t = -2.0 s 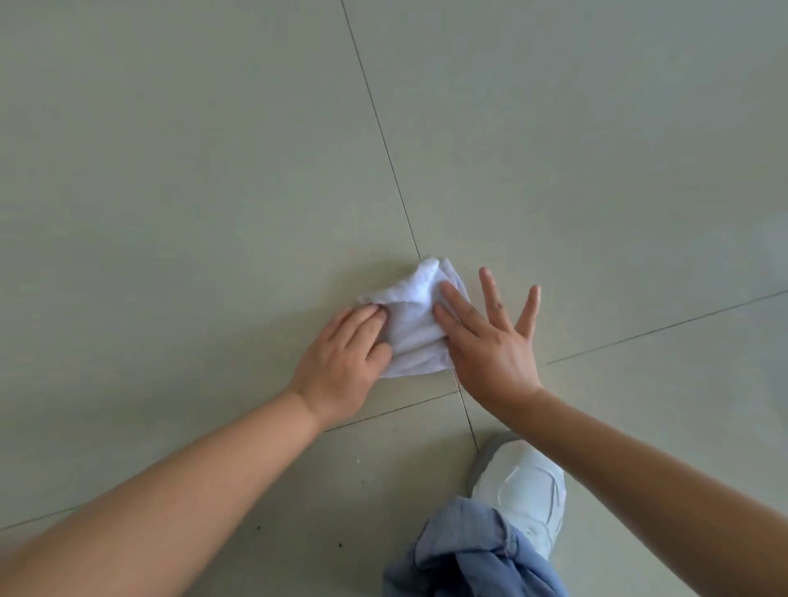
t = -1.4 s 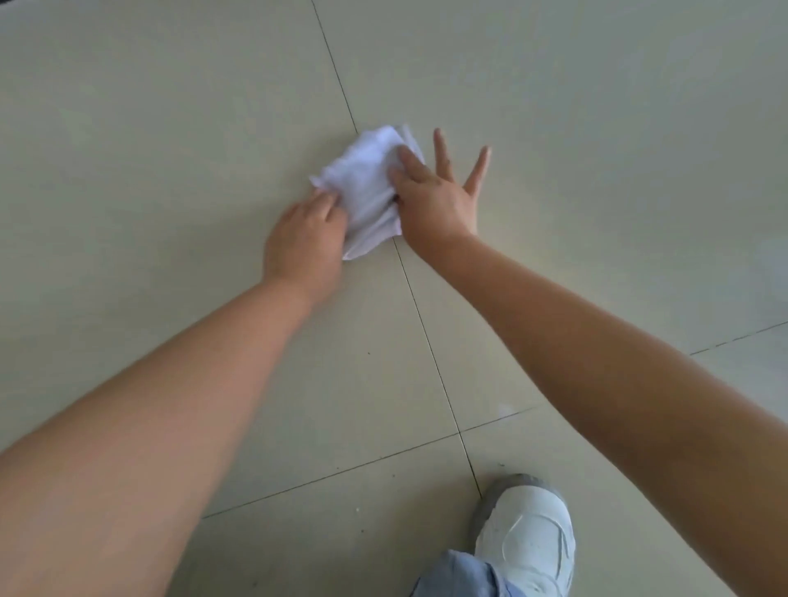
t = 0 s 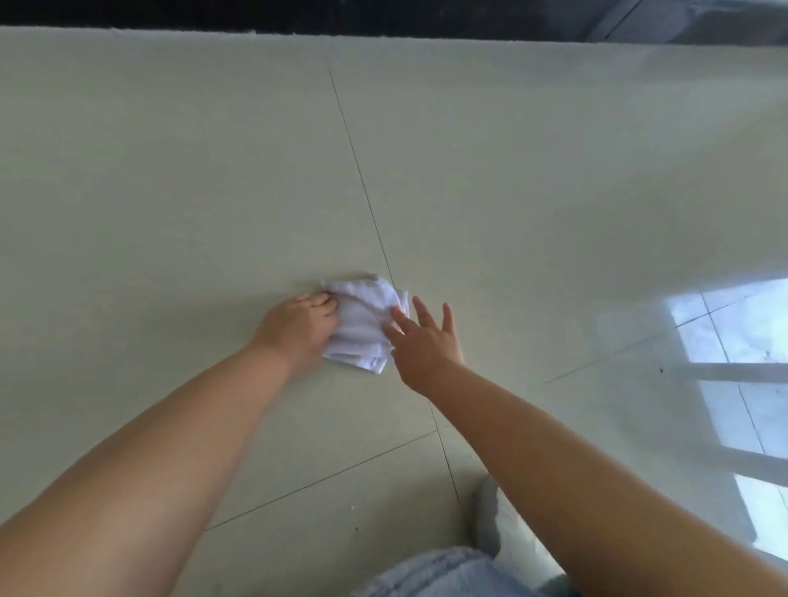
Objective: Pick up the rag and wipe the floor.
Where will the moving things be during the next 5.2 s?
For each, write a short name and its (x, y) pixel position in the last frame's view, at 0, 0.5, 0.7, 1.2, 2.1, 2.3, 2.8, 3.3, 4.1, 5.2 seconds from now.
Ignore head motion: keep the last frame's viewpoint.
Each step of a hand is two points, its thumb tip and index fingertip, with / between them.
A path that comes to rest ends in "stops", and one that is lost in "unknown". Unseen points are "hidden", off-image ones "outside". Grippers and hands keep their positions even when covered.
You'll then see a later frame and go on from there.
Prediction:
white rag: (361, 322) (376, 337) (468, 323) (551, 209) (649, 285) (616, 225) (577, 298) (588, 169) (553, 175) (444, 291)
left hand: (302, 369)/(309, 343) (322, 349)/(329, 339) (428, 335)/(423, 330) (528, 229)/(509, 248) (638, 287)/(624, 285) (598, 246)/(574, 257) (564, 308)/(548, 315) (567, 195)/(549, 209) (540, 183)/(527, 184) (428, 331)/(423, 316)
right hand: (401, 347)/(383, 314) (419, 353)/(419, 355) (521, 356)/(518, 348) (571, 210)/(566, 211) (664, 296)/(659, 309) (633, 235)/(624, 237) (603, 307)/(596, 308) (606, 165)/(599, 162) (572, 177)/(559, 179) (478, 294)/(465, 289)

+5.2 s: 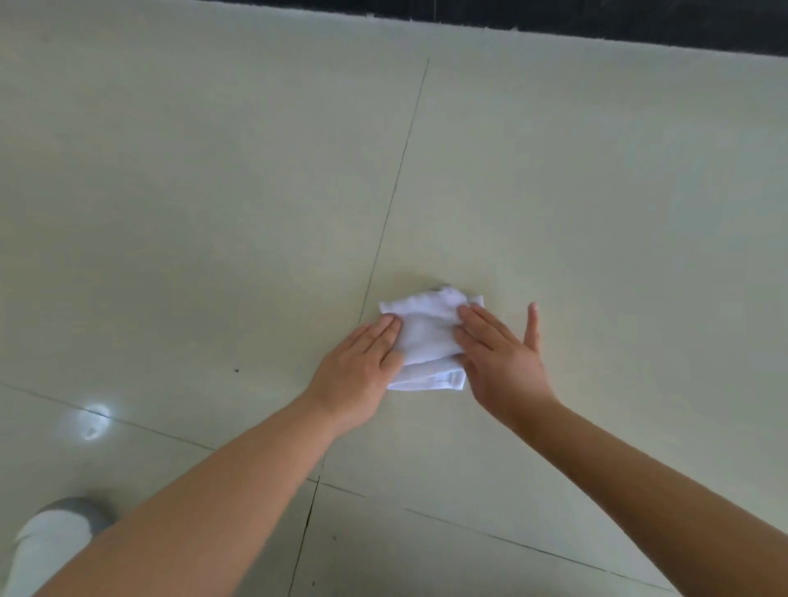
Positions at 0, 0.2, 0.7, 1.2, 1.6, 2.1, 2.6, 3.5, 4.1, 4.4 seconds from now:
white rag: (428, 338) (531, 269) (436, 225) (635, 207) (454, 141) (421, 306) (695, 393) (696, 384) (705, 387) (698, 383)
left hand: (374, 369)/(388, 353) (477, 303)/(463, 310) (361, 284)/(377, 257) (578, 241)/(550, 265) (408, 161)/(420, 124) (377, 349)/(374, 335) (641, 391)/(608, 390) (674, 364)/(693, 338) (680, 361)/(689, 341) (672, 350)/(673, 332)
right hand: (472, 364)/(466, 351) (561, 291)/(551, 294) (478, 237)/(464, 202) (674, 223)/(664, 190) (490, 147)/(481, 107) (459, 321)/(443, 286) (730, 434)/(716, 416) (731, 466)/(737, 419) (729, 432)/(742, 383) (731, 412)/(719, 382)

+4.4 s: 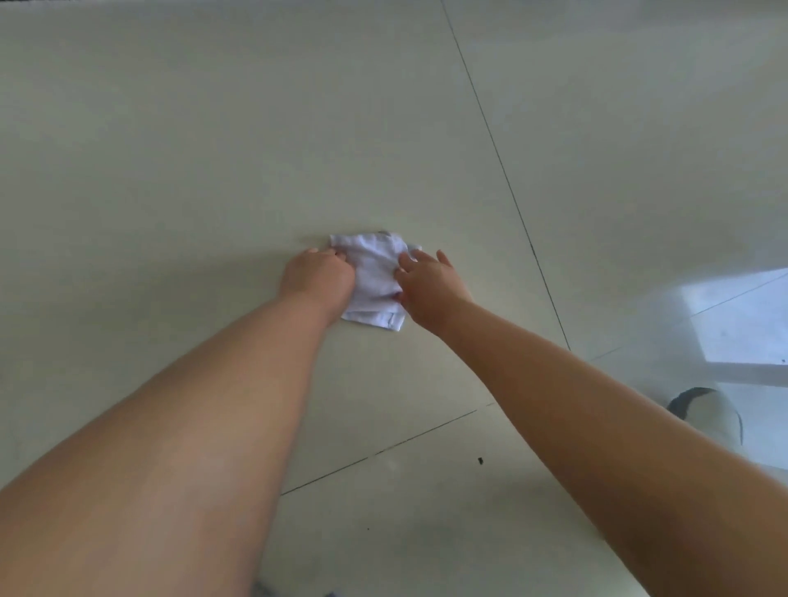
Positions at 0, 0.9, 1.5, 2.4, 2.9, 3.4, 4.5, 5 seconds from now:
white rag: (373, 277) (585, 233) (501, 243) (508, 189) (481, 78) (461, 244) (561, 183) (551, 215)
left hand: (337, 262)/(341, 247) (562, 251)/(555, 241) (478, 279)/(455, 280) (492, 206)/(467, 212) (466, 89)/(456, 90) (438, 269)/(423, 276) (529, 174)/(519, 172) (518, 191)/(512, 186)
right hand: (399, 287)/(391, 268) (614, 237)/(595, 231) (542, 251)/(519, 241) (546, 209)/(527, 195) (504, 84)/(483, 49) (499, 252)/(474, 214) (593, 194)/(582, 167) (579, 230)/(566, 217)

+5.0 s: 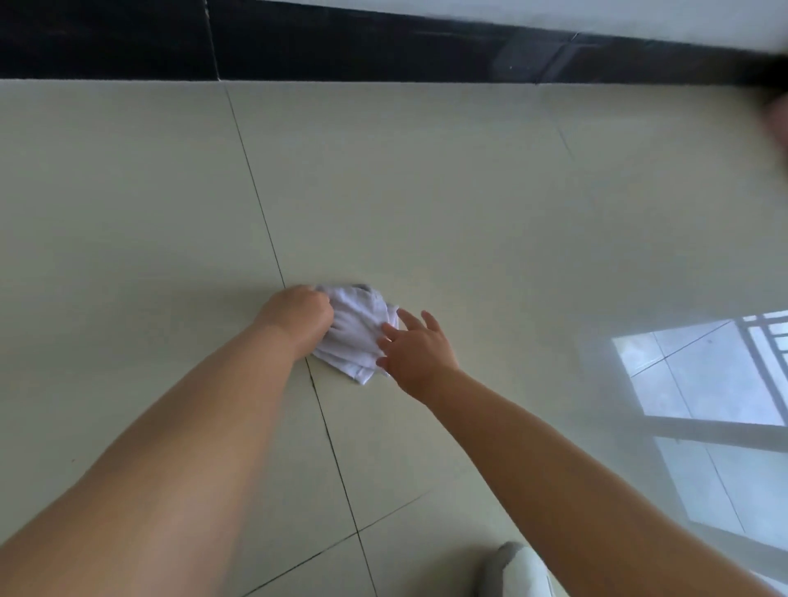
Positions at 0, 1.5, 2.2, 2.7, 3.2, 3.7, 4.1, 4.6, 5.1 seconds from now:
white rag: (352, 330) (434, 229) (501, 200) (359, 269) (533, 308) (475, 213) (519, 353) (560, 226) (435, 225)
left hand: (309, 304)/(314, 294) (413, 241)/(402, 242) (479, 247)/(476, 245) (329, 309)/(320, 302) (506, 312)/(487, 322) (456, 228)/(450, 213) (509, 353)/(490, 366) (540, 247)/(521, 263) (419, 243)/(404, 239)
right hand: (376, 351)/(373, 331) (458, 236)/(443, 218) (516, 210)/(506, 204) (394, 279)/(384, 270) (552, 321)/(545, 322) (495, 222)/(480, 210) (548, 361)/(528, 356) (574, 240)/(563, 235) (460, 214)/(443, 191)

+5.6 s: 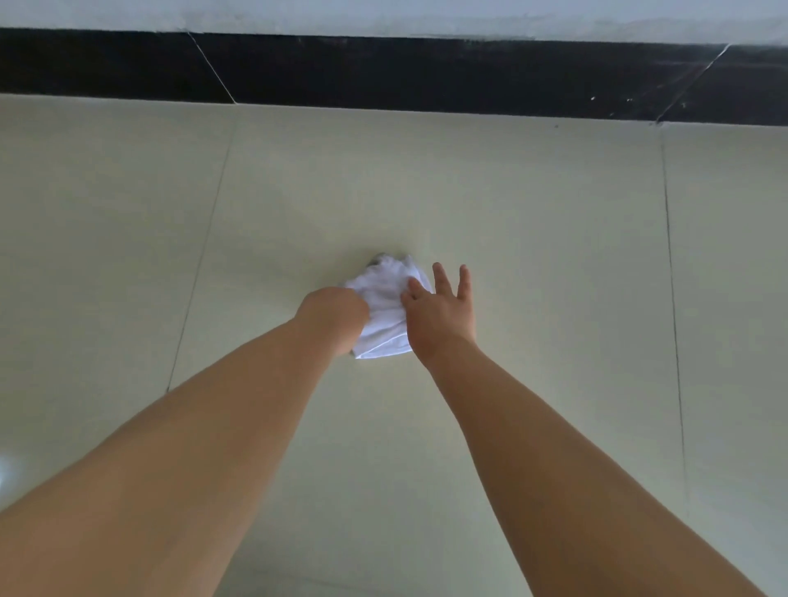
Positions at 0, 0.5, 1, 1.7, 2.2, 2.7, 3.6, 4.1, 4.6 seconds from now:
white rag: (385, 306) (491, 402) (645, 543) (581, 244) (549, 337) (716, 258) (606, 357) outside hidden
left hand: (349, 318)/(349, 315) (395, 415)/(421, 405) (596, 517)/(597, 502) (535, 274)/(526, 262) (516, 361)/(502, 370) (684, 269)/(677, 267) (554, 369)/(544, 385) (440, 577)/(472, 521) unknown
right hand: (415, 318)/(401, 281) (555, 477)/(546, 485) outside/(683, 572) (615, 258)/(609, 220) (598, 375)/(589, 359) (759, 278)/(736, 254) (675, 401)/(656, 411) outside unknown

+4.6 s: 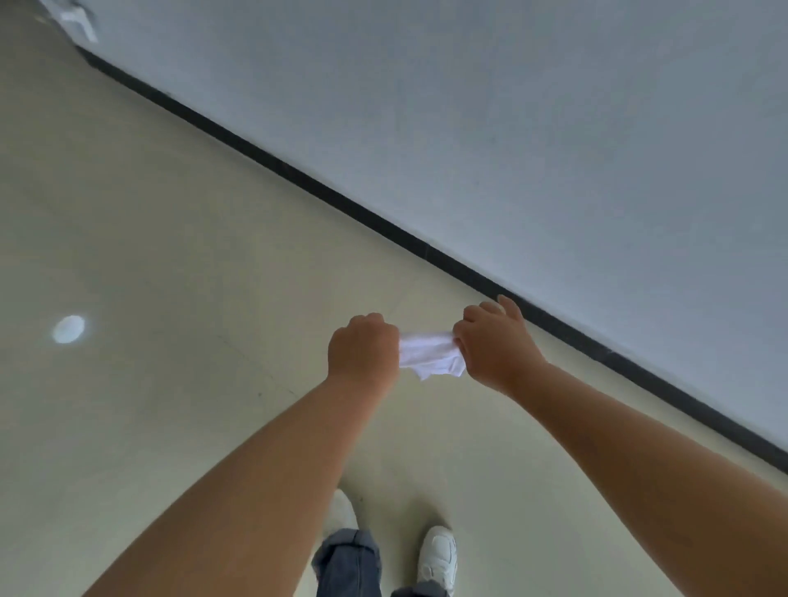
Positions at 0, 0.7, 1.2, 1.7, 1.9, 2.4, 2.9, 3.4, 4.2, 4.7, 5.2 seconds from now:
white rag: (430, 353) outside outside outside outside outside outside outside outside outside outside
left hand: (374, 341)/(378, 339) outside outside outside outside outside outside outside outside outside outside
right hand: (472, 338)/(459, 336) outside outside outside outside outside outside outside outside outside outside

